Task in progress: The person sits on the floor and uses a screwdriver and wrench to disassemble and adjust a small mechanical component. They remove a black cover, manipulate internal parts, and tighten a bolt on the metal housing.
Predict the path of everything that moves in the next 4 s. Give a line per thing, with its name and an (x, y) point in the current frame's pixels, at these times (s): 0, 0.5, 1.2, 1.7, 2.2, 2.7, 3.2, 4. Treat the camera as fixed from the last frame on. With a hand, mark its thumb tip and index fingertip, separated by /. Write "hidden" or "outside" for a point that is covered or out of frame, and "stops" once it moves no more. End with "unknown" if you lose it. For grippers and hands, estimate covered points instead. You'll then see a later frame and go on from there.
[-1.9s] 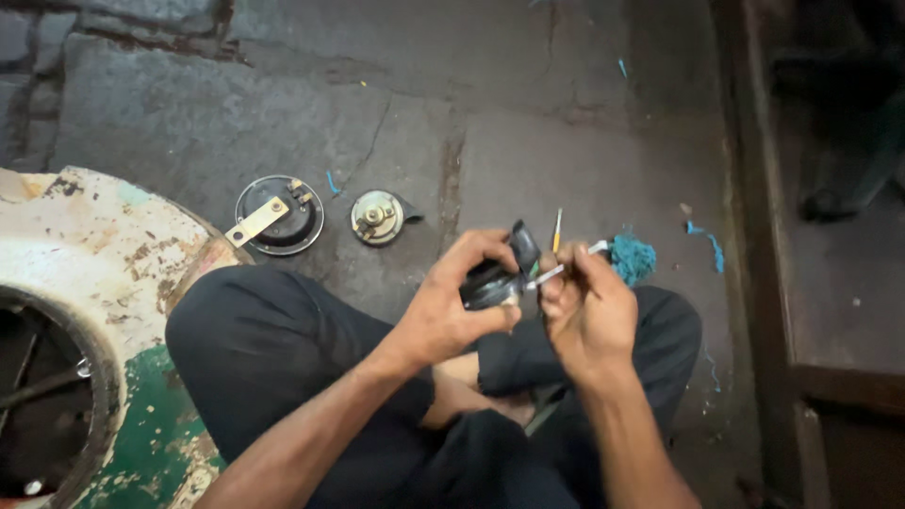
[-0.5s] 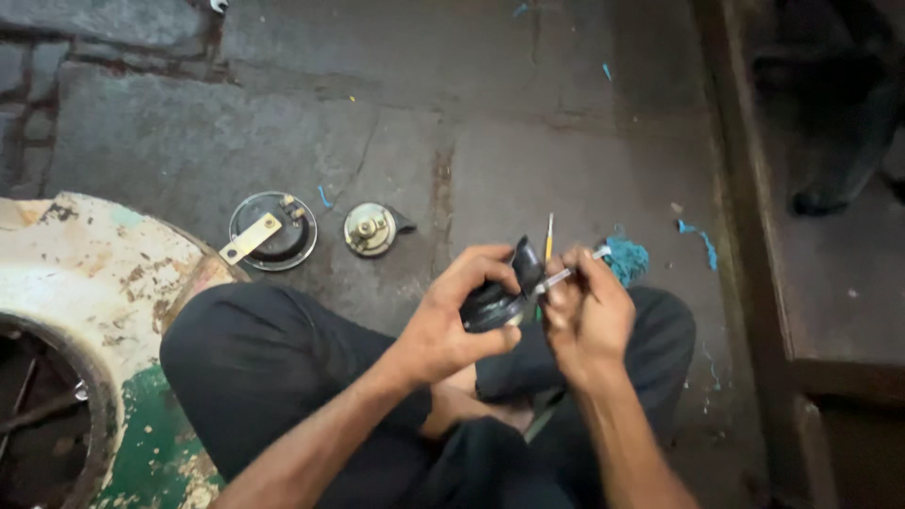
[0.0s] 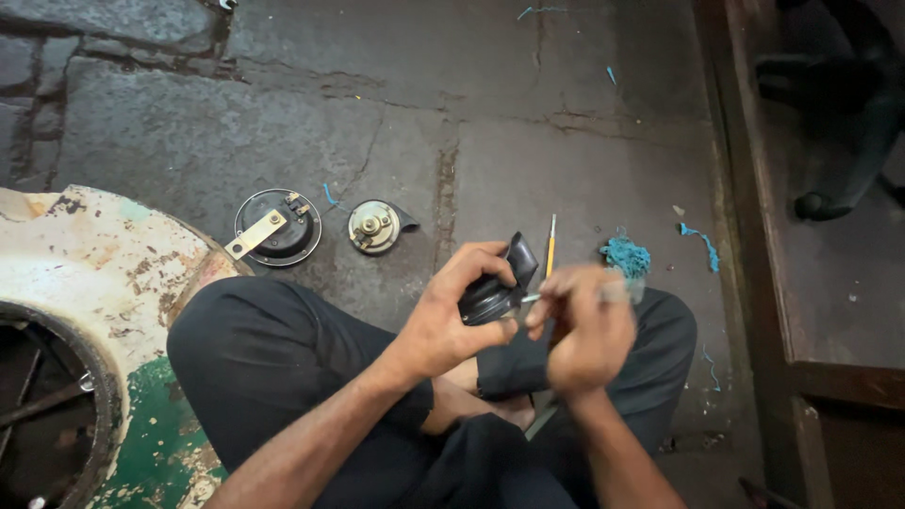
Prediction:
snail horn with black trumpet and metal housing: (499, 293) (499, 290) (496, 285) (484, 275) (488, 282) (489, 279) (484, 274) (485, 289)
small silver combination wrench: (573, 294) (570, 313) (574, 274) (486, 363) (490, 364) (485, 361) (479, 360) (473, 379)
left hand: (512, 329)/(509, 281) (513, 325)/(509, 277) (504, 311)/(499, 268) (464, 260)/(469, 241) (465, 265)/(470, 246) (469, 270)/(470, 248) (476, 281)/(470, 253) (450, 289)/(453, 206)
right hand: (584, 274)/(563, 277) (567, 300)/(555, 299) (601, 262)/(575, 269) (480, 354)/(463, 373) (476, 349)/(482, 368) (475, 341)/(480, 368) (481, 342)/(476, 378) (468, 358)/(476, 394)

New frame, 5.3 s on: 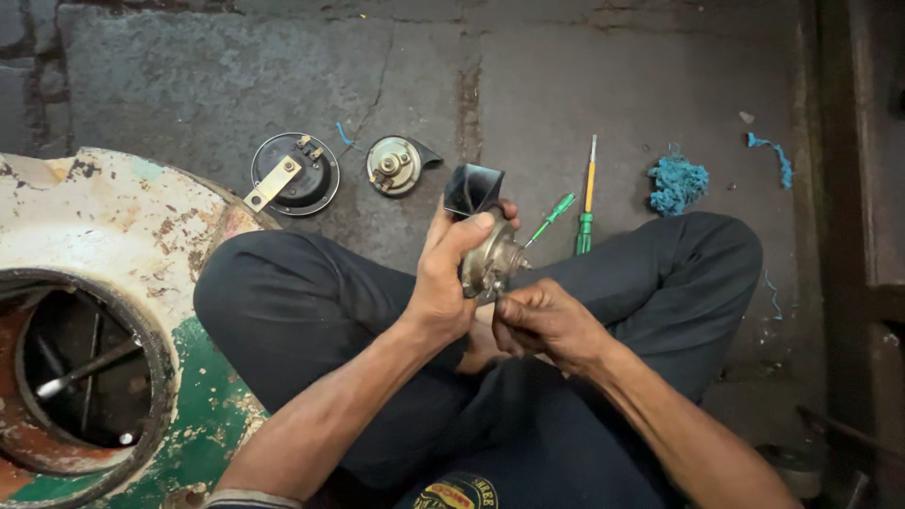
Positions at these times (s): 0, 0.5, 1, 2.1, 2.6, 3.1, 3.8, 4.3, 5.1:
snail horn with black trumpet and metal housing: (486, 243) (490, 249) (484, 242) (478, 231) (464, 227) (482, 236) (486, 241) (489, 244) (479, 246)
small silver combination wrench: (512, 322) (508, 324) (502, 323) (500, 330) (531, 339) (544, 369) (520, 333) (514, 343) (510, 350)
left hand: (480, 223)/(487, 194) (485, 226)/(488, 199) (486, 225)/(484, 203) (503, 237)/(478, 188) (480, 232)/(465, 173) (467, 217)/(489, 179) (474, 236)/(495, 189) (486, 248)/(491, 192) (480, 253)/(486, 186)
right hand: (503, 301)/(510, 346) (505, 299)/(516, 343) (505, 298)/(513, 339) (506, 300)/(508, 348) (536, 305)/(520, 366) (534, 382)/(506, 366) (518, 307)/(507, 306) (518, 309)/(504, 344) (524, 324)/(498, 351)

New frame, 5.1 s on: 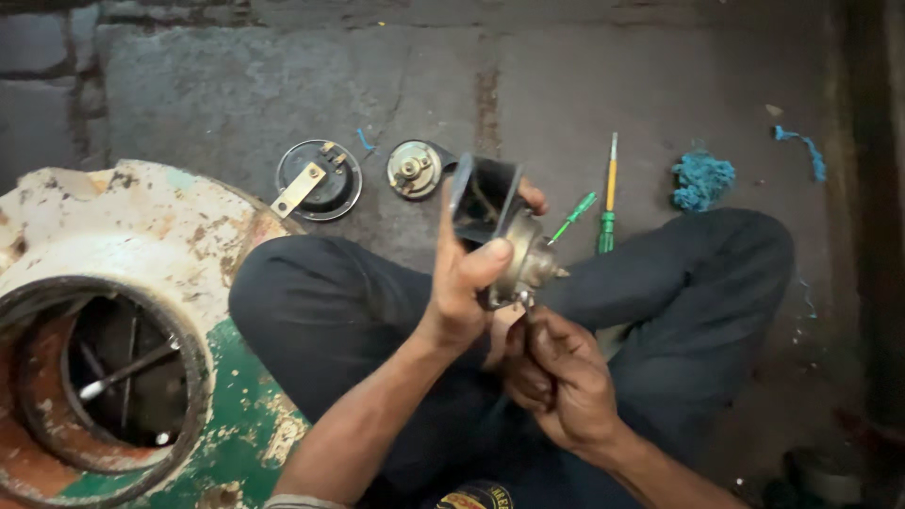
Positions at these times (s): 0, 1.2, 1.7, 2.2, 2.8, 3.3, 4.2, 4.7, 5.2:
snail horn with black trumpet and metal housing: (503, 243) (493, 258) (508, 262) (547, 251) (535, 262) (524, 250) (533, 255) (522, 280) (520, 292)
small silver combination wrench: (537, 346) (543, 360) (591, 322) (635, 275) (618, 280) (633, 256) (580, 322) (608, 314) (605, 256)
left hand: (504, 251)/(508, 183) (516, 285)/(452, 212) (546, 321)/(486, 250) (431, 252)/(475, 155) (483, 275)/(497, 153) (540, 266)/(524, 182) (559, 282)/(524, 193) (537, 268)/(543, 221) (543, 272)/(547, 247)
right hand: (550, 321)/(525, 348) (525, 341)/(518, 326) (610, 307)/(569, 318) (595, 274)/(604, 263) (577, 282)/(582, 260) (607, 256)/(593, 246) (579, 293)/(561, 331) (590, 315)/(586, 321) (596, 292)/(594, 266)

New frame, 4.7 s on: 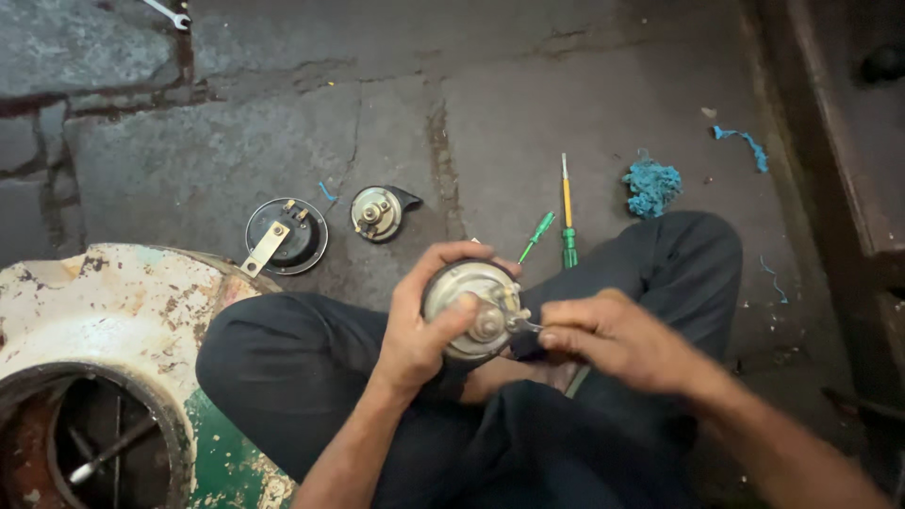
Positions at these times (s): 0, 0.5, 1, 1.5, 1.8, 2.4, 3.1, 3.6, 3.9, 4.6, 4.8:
snail horn with black trumpet and metal housing: (470, 312) (475, 322) (479, 324) (481, 323) (478, 323) (464, 314) (456, 308) (442, 306) (441, 306) (447, 308) (428, 316)
small silver combination wrench: (563, 332) (549, 278) (566, 342) (567, 340) (566, 340) (553, 329) (542, 328) (527, 327) (524, 327) (508, 361) (499, 358)
left hand: (478, 300)/(486, 253) (491, 302)/(498, 276) (497, 304)/(500, 277) (501, 302)/(499, 278) (496, 300)/(498, 279) (472, 283)/(471, 267) (461, 280)/(452, 257) (447, 279)/(434, 254) (442, 281)/(427, 256) (455, 303)/(409, 265) (434, 313)/(397, 270)
right hand: (545, 336)/(545, 342) (545, 313)/(541, 289) (543, 337)/(551, 351) (540, 336)/(545, 344) (541, 335)/(552, 345) (526, 324)/(543, 344) (516, 317)/(530, 341) (504, 314)/(521, 338) (503, 313)/(516, 338) (490, 322)/(477, 345) (493, 332)/(487, 361)

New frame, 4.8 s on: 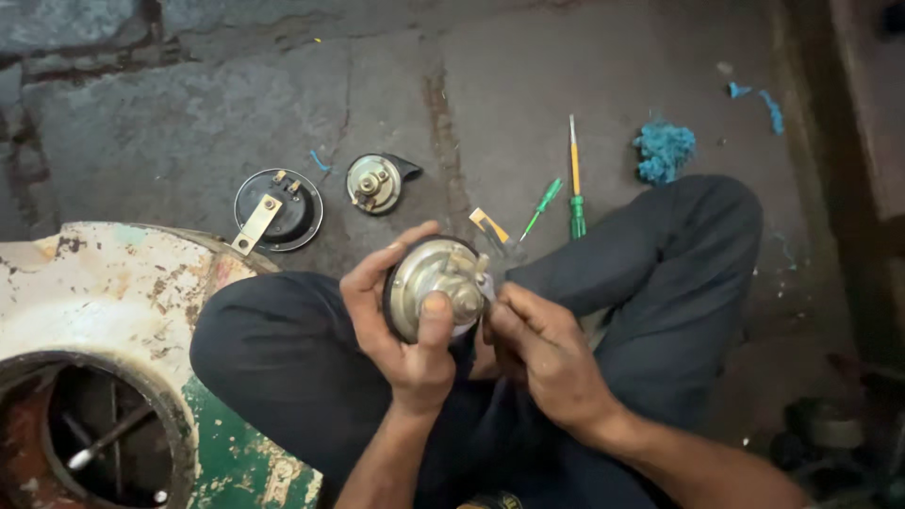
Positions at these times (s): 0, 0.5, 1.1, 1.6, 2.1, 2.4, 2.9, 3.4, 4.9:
snail horn with black trumpet and metal housing: (436, 291) (449, 290) (458, 285) (460, 285) (459, 285) (456, 284) (458, 289) (452, 290) (477, 294)
small silver combination wrench: (512, 331) (566, 366) (542, 325) (550, 311) (545, 314) (556, 305) (535, 317) (517, 318) (574, 301)
left hand: (443, 288)/(400, 241) (426, 272)/(425, 228) (435, 270)/(435, 227) (457, 275)/(439, 231) (459, 271)/(438, 230) (458, 272)/(435, 230) (447, 279)/(432, 234) (452, 283)/(425, 240) (445, 252)/(471, 238)
right hand: (505, 304)/(499, 334) (557, 357)/(535, 340) (545, 338)/(542, 283) (553, 294)/(522, 309) (540, 298)/(520, 303) (540, 305)/(522, 306) (524, 295)/(522, 348) (519, 290)/(520, 347) (572, 297)/(576, 316)

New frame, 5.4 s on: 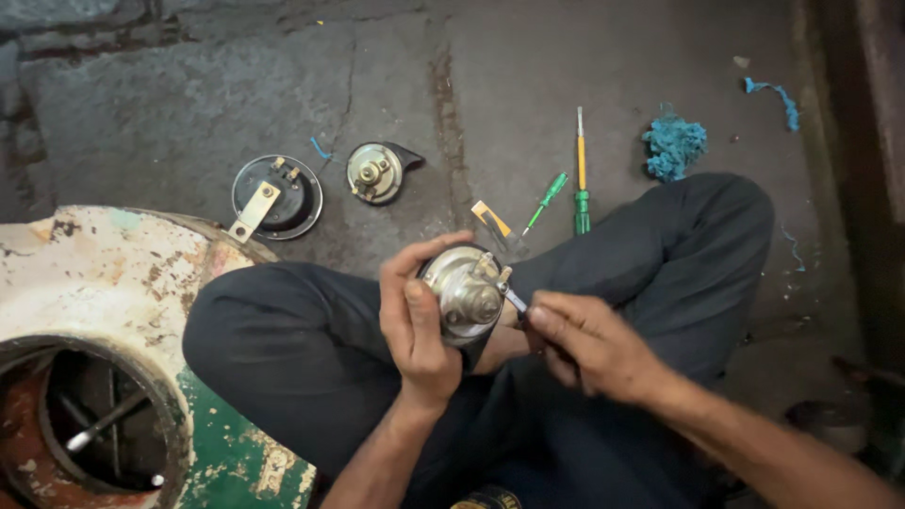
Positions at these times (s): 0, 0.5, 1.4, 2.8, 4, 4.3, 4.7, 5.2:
snail horn with black trumpet and metal housing: (461, 294) (463, 295) (482, 306) (508, 395) (496, 299) (481, 311) (468, 304) (468, 316)
small silver combination wrench: (544, 328) (526, 335) (568, 299) (599, 332) (587, 322) (576, 338) (540, 353) (535, 352)
left hand: (415, 279)/(440, 244) (420, 302)/(428, 254) (446, 262)/(474, 254) (540, 375)/(532, 323) (478, 311)/(497, 242) (471, 323)/(482, 257) (476, 335)/(454, 262) (467, 356)/(444, 275)
right hand: (538, 310)/(543, 346) (524, 313)/(513, 346) (553, 306)/(565, 301) (593, 332)/(585, 333) (577, 319)/(569, 316) (564, 330)/(565, 338) (534, 333)/(530, 362) (527, 336)/(520, 370)

